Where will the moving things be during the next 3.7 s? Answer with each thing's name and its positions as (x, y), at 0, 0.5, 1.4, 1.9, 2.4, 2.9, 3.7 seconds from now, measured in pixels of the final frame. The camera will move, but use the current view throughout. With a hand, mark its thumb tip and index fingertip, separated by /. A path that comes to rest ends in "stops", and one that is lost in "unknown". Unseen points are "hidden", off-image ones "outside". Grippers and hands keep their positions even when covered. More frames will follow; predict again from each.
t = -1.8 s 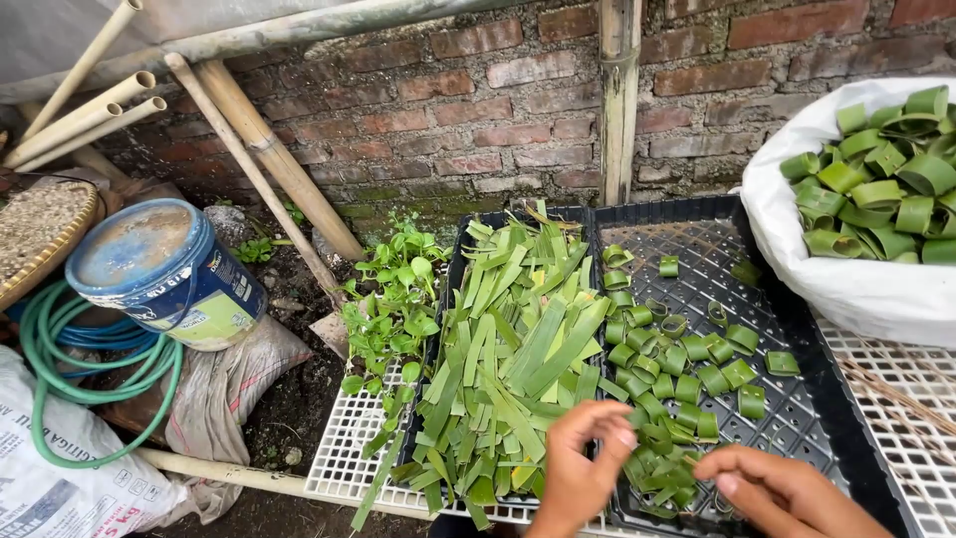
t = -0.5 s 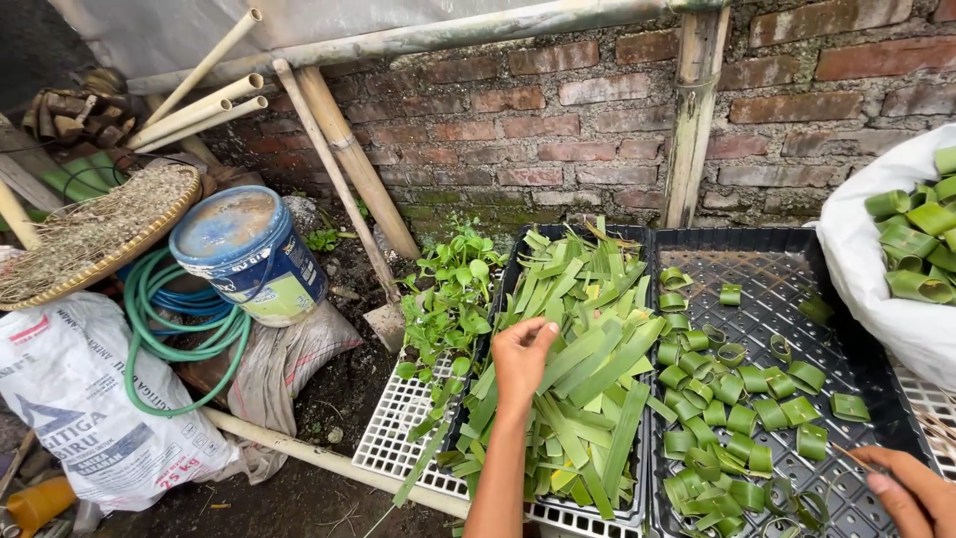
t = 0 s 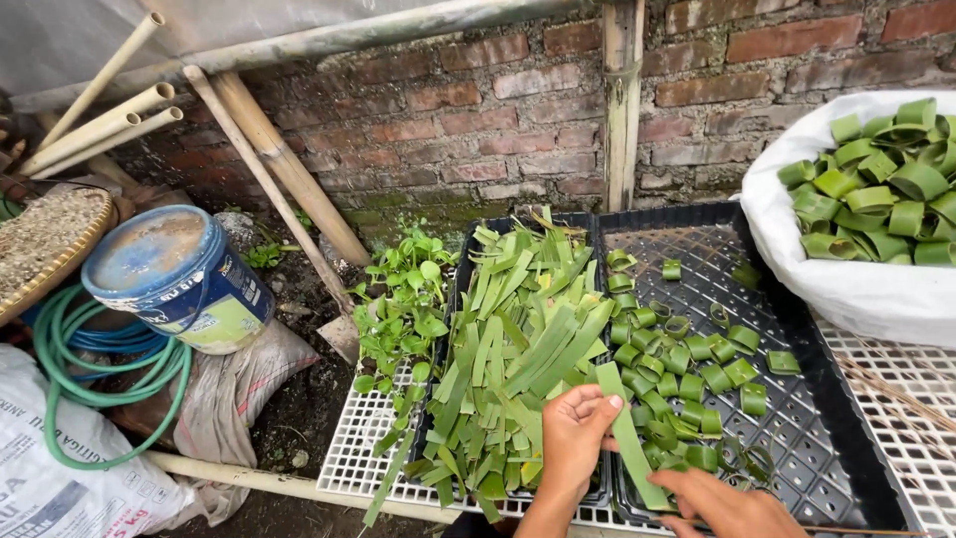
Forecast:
green leaf strip: (629, 436) (671, 414) (635, 423) (610, 408) (633, 416) (626, 428) (556, 402)
left hand: (619, 397)/(613, 394) (672, 445)/(668, 426) (633, 412)/(630, 427) (601, 396)/(601, 403) (644, 426)/(609, 444) (666, 440)/(628, 479) (575, 401)/(566, 433)
right hand: (671, 517)/(651, 478) (693, 480)/(686, 481) (710, 494)/(685, 487) (704, 491)/(713, 512) (693, 478)/(696, 505) (701, 475)/(700, 503) (703, 503)/outside

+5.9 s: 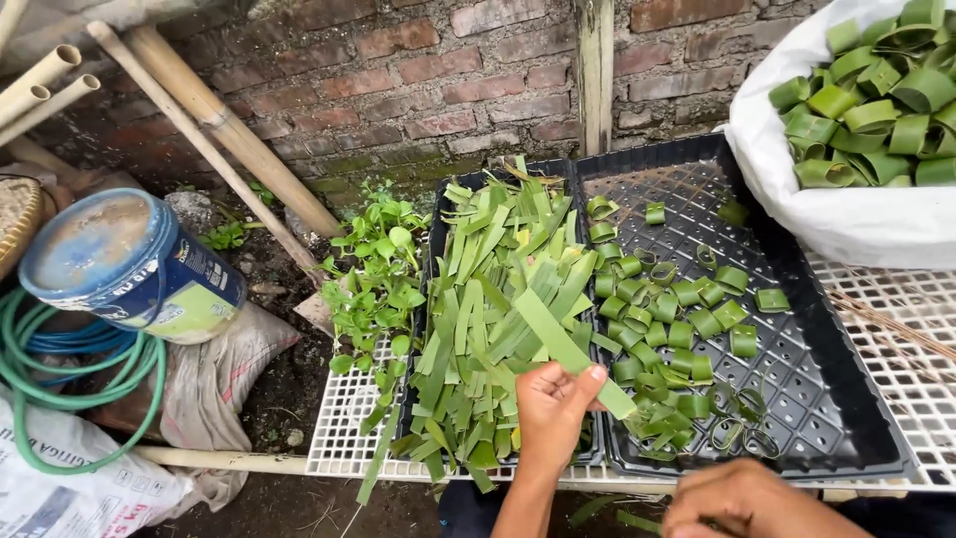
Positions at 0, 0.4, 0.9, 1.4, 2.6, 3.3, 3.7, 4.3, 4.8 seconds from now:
green leaf strip: (574, 354) (607, 372) (585, 359) (638, 393) (667, 427) (664, 424) (670, 401) (666, 410) (667, 398)
left hand: (603, 370)/(580, 404) (636, 389)/(599, 425) (605, 364)/(599, 382) (627, 381)/(629, 373) (638, 414)/(667, 412) (646, 409)/(664, 402) (664, 412)/(668, 414) (654, 404)/(660, 408) (664, 410)/(666, 411)

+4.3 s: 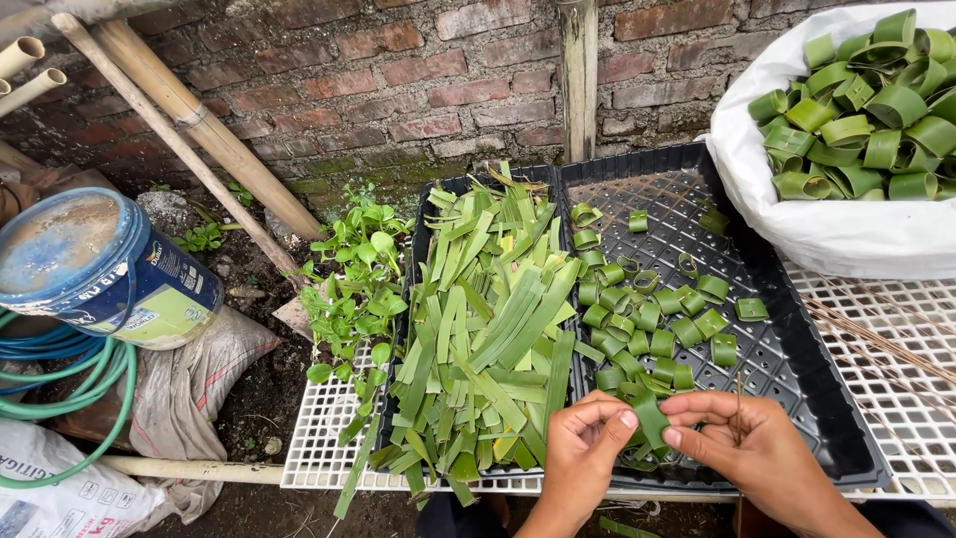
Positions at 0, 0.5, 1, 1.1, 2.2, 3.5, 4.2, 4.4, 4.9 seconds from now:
green leaf strip: (650, 420) (650, 408) (660, 406) (659, 405) (653, 411) (642, 417) (652, 409) (649, 415) (636, 402)
thin brown stick: (739, 415) (731, 419) (742, 410) (746, 411) (730, 414) (718, 422) (727, 423) (730, 423) (737, 424)
left hand: (638, 415)/(644, 419) (648, 421)/(649, 422) (658, 432)/(659, 429) (656, 429)/(657, 427) (642, 422)/(648, 418) (634, 415)/(638, 416) (656, 430)/(655, 408) (657, 434)/(659, 419) (642, 416)/(650, 407)
right hand: (669, 435)/(659, 414) (664, 436)/(661, 423) (675, 427)/(664, 415) (674, 427)/(668, 402) (660, 440)/(656, 412) (655, 430)/(655, 429) (658, 436)/(652, 441) (661, 443)/(660, 450) (732, 425)/(715, 413)

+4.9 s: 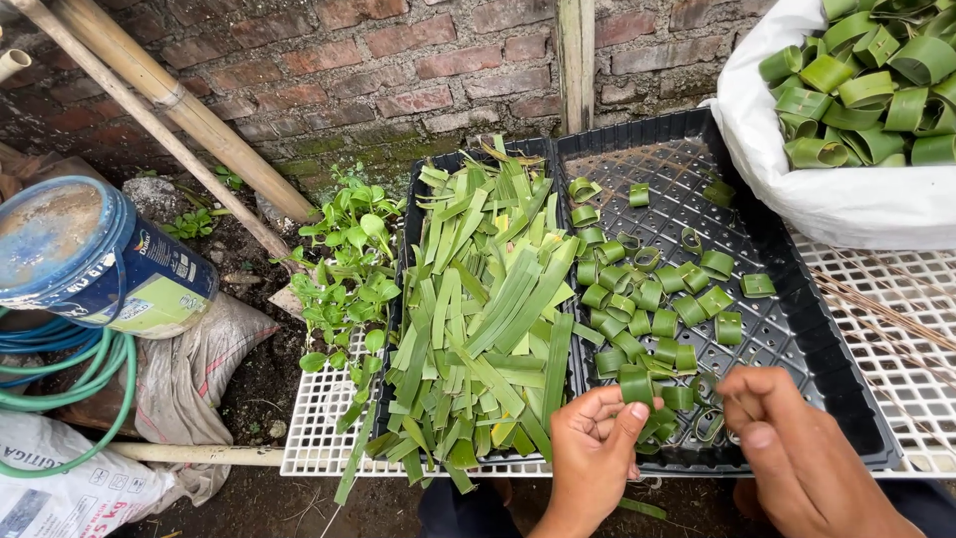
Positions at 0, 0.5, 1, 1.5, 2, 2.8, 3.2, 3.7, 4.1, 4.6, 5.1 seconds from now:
green leaf strip: (636, 389) (631, 384) (632, 393) (621, 403) (620, 407) (624, 395) (626, 409) stops
thin brown stick: (742, 409) (773, 437) (810, 470) (818, 479) (807, 489) (785, 401) (779, 391) (773, 388) (791, 393) (808, 394) (806, 395)
left hand: (642, 403)/(650, 393) (641, 402)/(642, 381) (641, 410)/(653, 404) (621, 414)/(627, 428) (617, 420)/(627, 413) (626, 415)/(625, 409) (626, 423)/(629, 424) (629, 431)/(634, 430) (622, 421)/(622, 430) (624, 421)/(635, 432) (625, 416)/(632, 429)
right hand: (737, 411)/(719, 398) (682, 426)/(674, 407) (665, 423)/(662, 423) (647, 433)/(648, 427) (632, 425)/(629, 435) (640, 418)/(642, 399) (638, 426)/(642, 427) (637, 433)/(646, 437) (650, 431)/(649, 426) stops

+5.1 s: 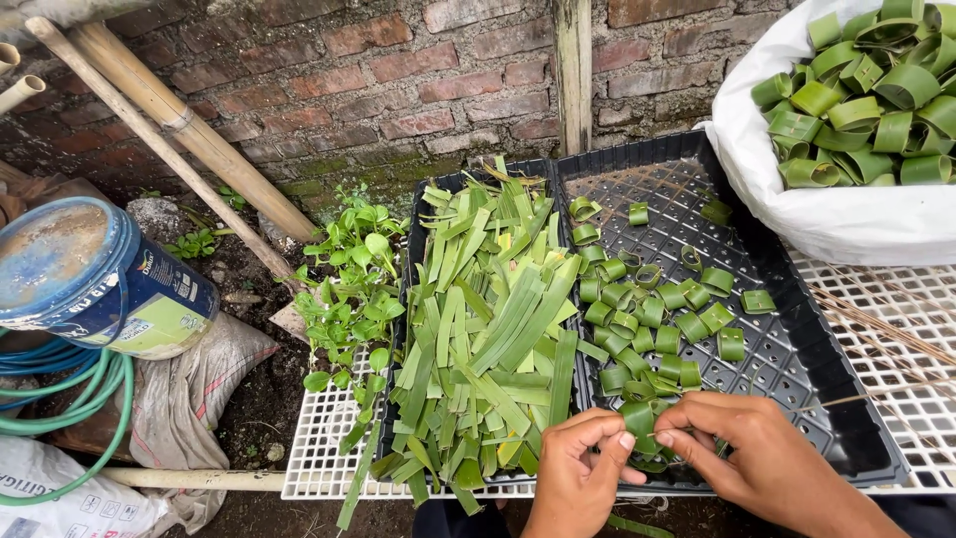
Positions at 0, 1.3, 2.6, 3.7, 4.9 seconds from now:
green leaf strip: (638, 421) (635, 415) (649, 406) hidden hidden
thin brown stick: (813, 407) (810, 406) (850, 458) (876, 463) hidden
left hand: (634, 430)/(641, 443) (642, 432)/(639, 443) (660, 430)/(662, 431) (495, 326)/(492, 313) (448, 336)/(456, 312)
right hand: (660, 440)/(660, 438) (658, 437)/(654, 431) (667, 428)/(664, 412) (690, 397)/(687, 360) (739, 387)/(718, 364)

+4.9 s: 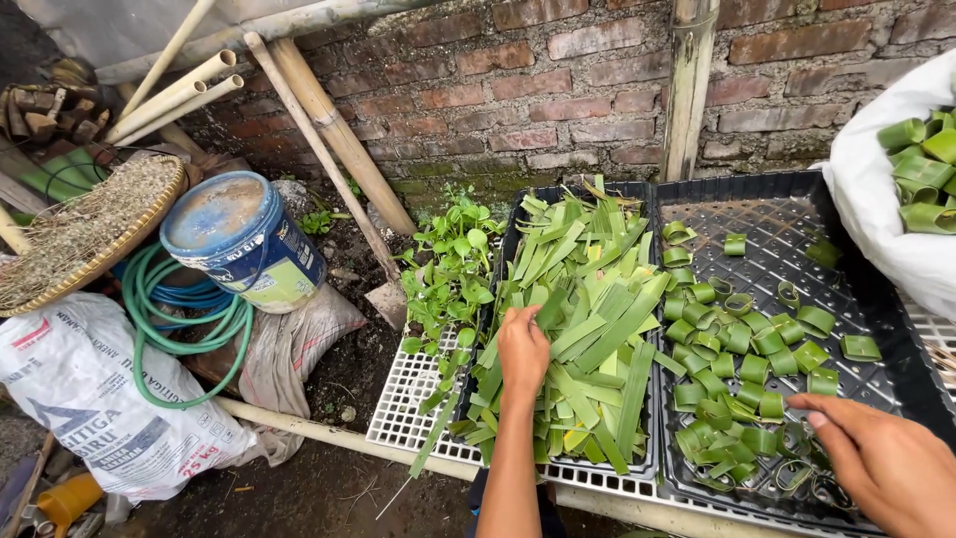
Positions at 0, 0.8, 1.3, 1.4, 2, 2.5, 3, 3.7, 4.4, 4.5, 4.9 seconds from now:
green leaf strip: hidden (684, 422) (704, 407) (707, 414) (716, 432) (722, 418) (718, 423) stops
left hand: (530, 327)/(540, 307) (678, 398)/(708, 382) (697, 407)/(702, 394) (694, 405)/(702, 386) (689, 415)/(715, 412) (690, 414)/(691, 404) (709, 426)/(713, 435) (704, 421)/(709, 431) (714, 427)/(716, 430) (709, 422)/(710, 429) (728, 435)/(730, 420)
right hand: (816, 419)/(796, 395) (713, 472)/(695, 455) (725, 441)/(724, 458) (724, 440)/(724, 460) (734, 450)/(718, 455) (736, 437)/(732, 446) (734, 444)/(729, 444) (730, 451)/(721, 418) (728, 450)/(723, 445) (722, 448)/(718, 444) (722, 445)/(725, 450)

